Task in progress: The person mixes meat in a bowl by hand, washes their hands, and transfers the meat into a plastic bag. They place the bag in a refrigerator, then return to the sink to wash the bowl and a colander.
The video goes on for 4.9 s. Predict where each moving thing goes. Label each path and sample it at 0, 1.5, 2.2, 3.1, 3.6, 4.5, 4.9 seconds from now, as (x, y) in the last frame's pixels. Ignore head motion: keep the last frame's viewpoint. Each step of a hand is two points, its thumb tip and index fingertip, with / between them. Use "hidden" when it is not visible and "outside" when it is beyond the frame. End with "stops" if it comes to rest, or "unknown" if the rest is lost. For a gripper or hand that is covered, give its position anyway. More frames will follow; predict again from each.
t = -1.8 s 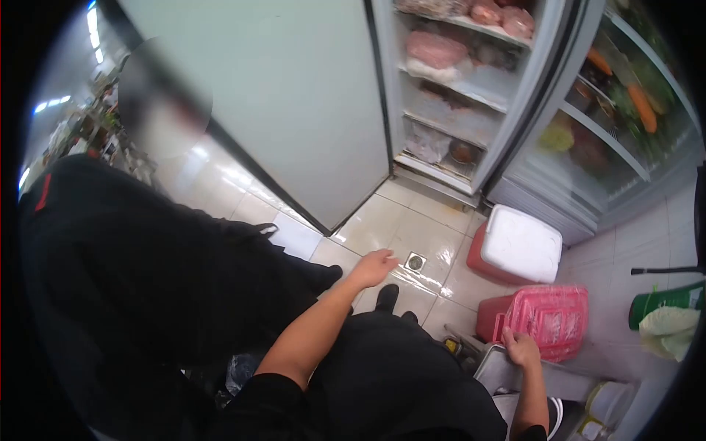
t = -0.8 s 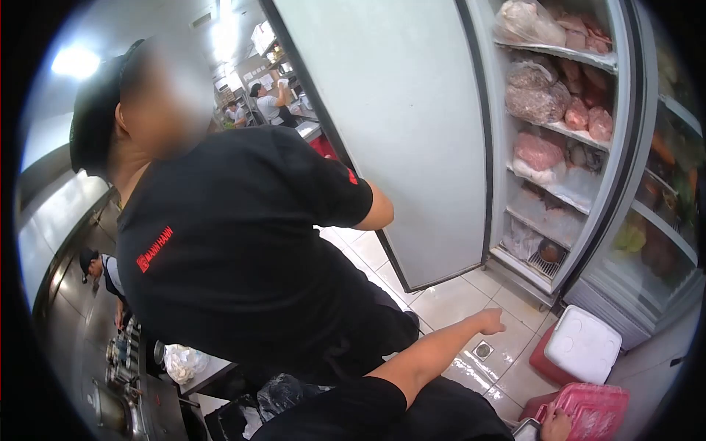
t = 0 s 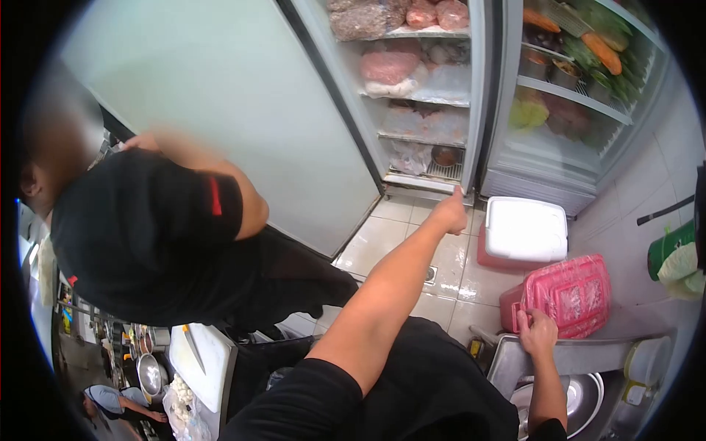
large steel mixing bowl: hidden hidden hidden (531, 412) (531, 412) (522, 420) (512, 396)
left hand: (457, 226)/(453, 190) (368, 307)/(363, 305) (352, 318)/(349, 322) (440, 266)/(426, 236) (473, 419)/(493, 395) (521, 440)/(527, 423) (523, 413)/(531, 398)
right hand: (522, 313)/(529, 313) (519, 316)/(528, 315) (517, 318)/(525, 315) (488, 338)/(502, 333) outside outside outside

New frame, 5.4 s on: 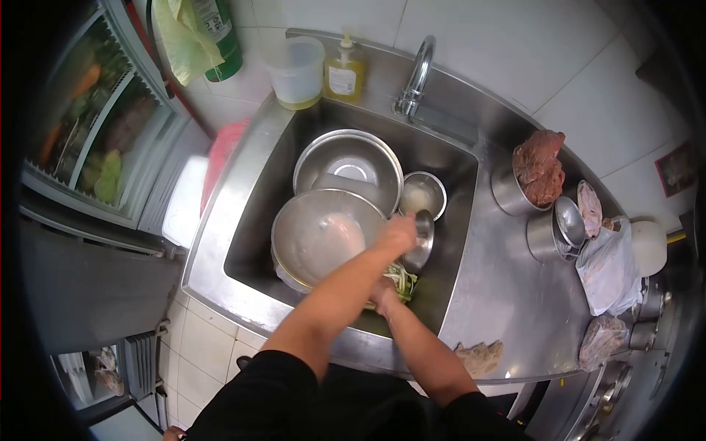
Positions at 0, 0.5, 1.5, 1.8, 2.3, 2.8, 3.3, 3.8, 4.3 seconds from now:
large steel mixing bowl: (330, 238) (331, 246) (325, 169) (342, 190) (369, 187) (368, 187) (404, 214) (383, 184) (388, 240)
small steel bowl: (418, 240) (425, 199) stops
left hand: (408, 232)/(408, 219) (418, 213)/(404, 183) (265, 196)/(280, 155) (283, 210)/(274, 184) (313, 195)/(311, 162) (321, 216)/(318, 211) (438, 153)/(436, 129) (350, 216)/(356, 223) (338, 248)/(341, 250)
right hand: (360, 277)/(361, 281) (375, 277)/(375, 274) (392, 117)/(406, 104) (357, 163)/(368, 137) (336, 250)/(344, 233) (406, 232)/(406, 229) (455, 239)/(468, 223) (440, 228)/(452, 221) (346, 209)/(361, 195)

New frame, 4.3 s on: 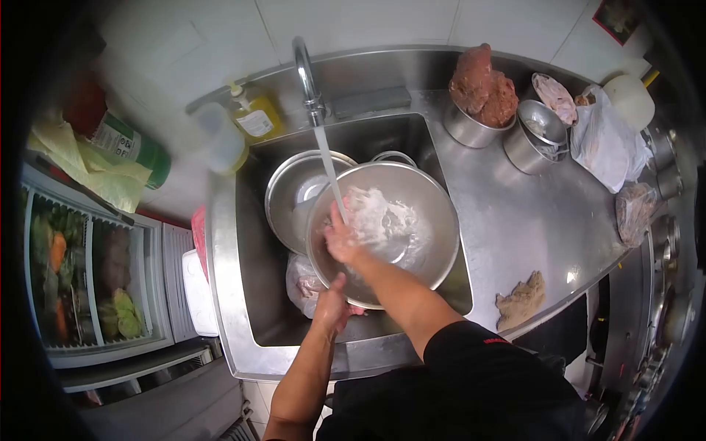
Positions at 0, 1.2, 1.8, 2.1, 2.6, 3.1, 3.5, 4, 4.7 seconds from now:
large steel mixing bowl: (384, 234) (334, 215) (355, 206) (379, 211) (345, 192) (316, 220) (355, 233) (303, 220) (348, 232)
left hand: (336, 274)/(341, 272) (286, 262)/(301, 225) (299, 205)/(287, 206) (403, 169)/(401, 148) (326, 253)/(328, 245) (304, 275)/(296, 265) (331, 295)/(337, 289) (280, 292)/(262, 271) (296, 289)/(272, 265)
right hand: (326, 233)/(333, 211) (380, 215)/(382, 212) (421, 231)/(419, 223) (436, 239)/(438, 227) (398, 226)/(397, 210) (303, 277)/(304, 256) (321, 240)/(319, 214) (354, 193)/(362, 189) (338, 235)/(335, 237)

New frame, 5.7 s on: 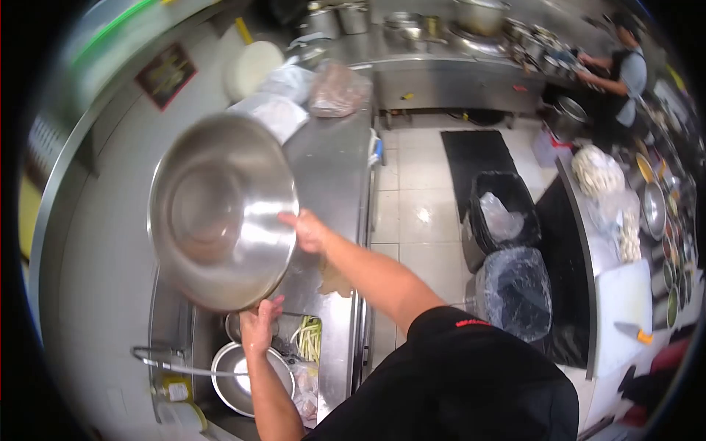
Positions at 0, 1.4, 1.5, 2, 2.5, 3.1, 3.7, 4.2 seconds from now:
large steel mixing bowl: (223, 212) (370, 199) (371, 199) hidden hidden hidden hidden hidden
medium steel bowl: hidden hidden hidden hidden (393, 113) (408, 118) hidden hidden
left hand: (267, 301)/(257, 288) (380, 209)/(376, 213) (378, 211)/(375, 215) (370, 195)/(367, 199) (359, 164)/(360, 167) (358, 161)/(361, 163) stops
right hand: (279, 215)/(276, 214) (369, 180)/(374, 184) (366, 182)/(370, 185) (357, 148)/(357, 153) (398, 116)/(397, 121) (422, 118)/(421, 121) (365, 130)/(366, 136) (392, 142)/(388, 145)

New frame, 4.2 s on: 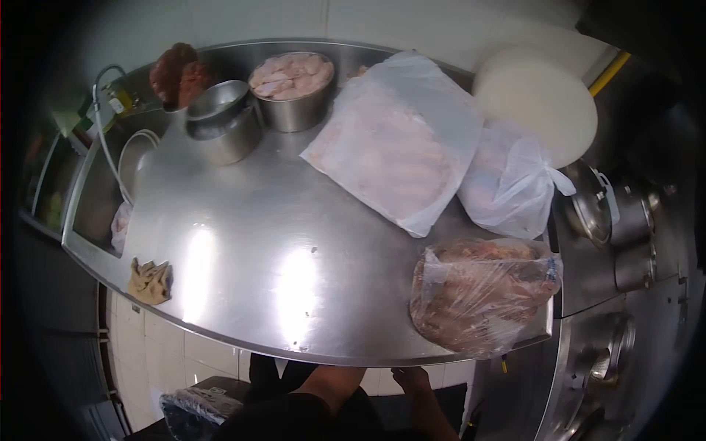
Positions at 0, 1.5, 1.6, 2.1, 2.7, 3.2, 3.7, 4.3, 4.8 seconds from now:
deep steel mixing bowl: (138, 163) (162, 179) (160, 179) (131, 174) (131, 166) (98, 185) (95, 190) (115, 168) (125, 193)
left hand: (360, 319)/(362, 323) (131, 193)/(131, 198) (129, 193)/(130, 197) (111, 146)/(113, 147) (92, 157)/(97, 140) (75, 194)/(75, 170) (77, 195)/(77, 173) (80, 182)/(84, 166) (87, 195)/(93, 181)
right hand: (398, 366)/(400, 355) (155, 184)/(172, 160) (155, 184)/(173, 160) (153, 183)/(173, 161) (112, 175)/(123, 156) (94, 110)/(98, 103) (106, 108)/(111, 104) (102, 173)/(110, 162) (108, 175)/(118, 165)

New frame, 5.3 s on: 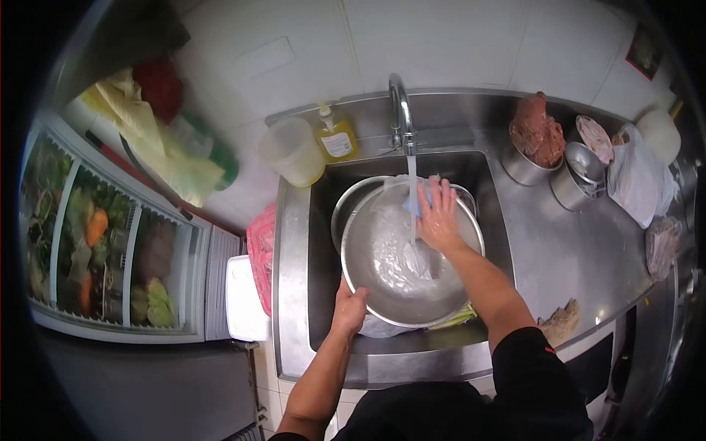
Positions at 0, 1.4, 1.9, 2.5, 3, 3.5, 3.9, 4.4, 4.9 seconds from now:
deep steel mixing bowl: (411, 254) (386, 254) (392, 276) (387, 302) (364, 231) (387, 239) (375, 263) (386, 288) (390, 234)
blue sponge: (419, 198) (444, 278) (460, 252) (370, 228) (395, 266) (408, 265) (403, 224) (277, 133) hidden
left hand: (365, 290)/(358, 264) (364, 286)/(339, 266) (382, 323)/(371, 292) (366, 271)/(370, 277) (333, 236)/(347, 239) (340, 239)/(360, 234) (343, 249)/(358, 254) (361, 272)/(371, 282) (325, 252)/(349, 246)
right hand: (419, 219)/(413, 190) (433, 264)/(433, 266) (446, 254)/(444, 256) (369, 235)/(377, 210) (390, 267)/(409, 248) (401, 273)/(415, 253) (394, 228)/(405, 220) (271, 137)/(298, 112) (451, 228)/(431, 231)

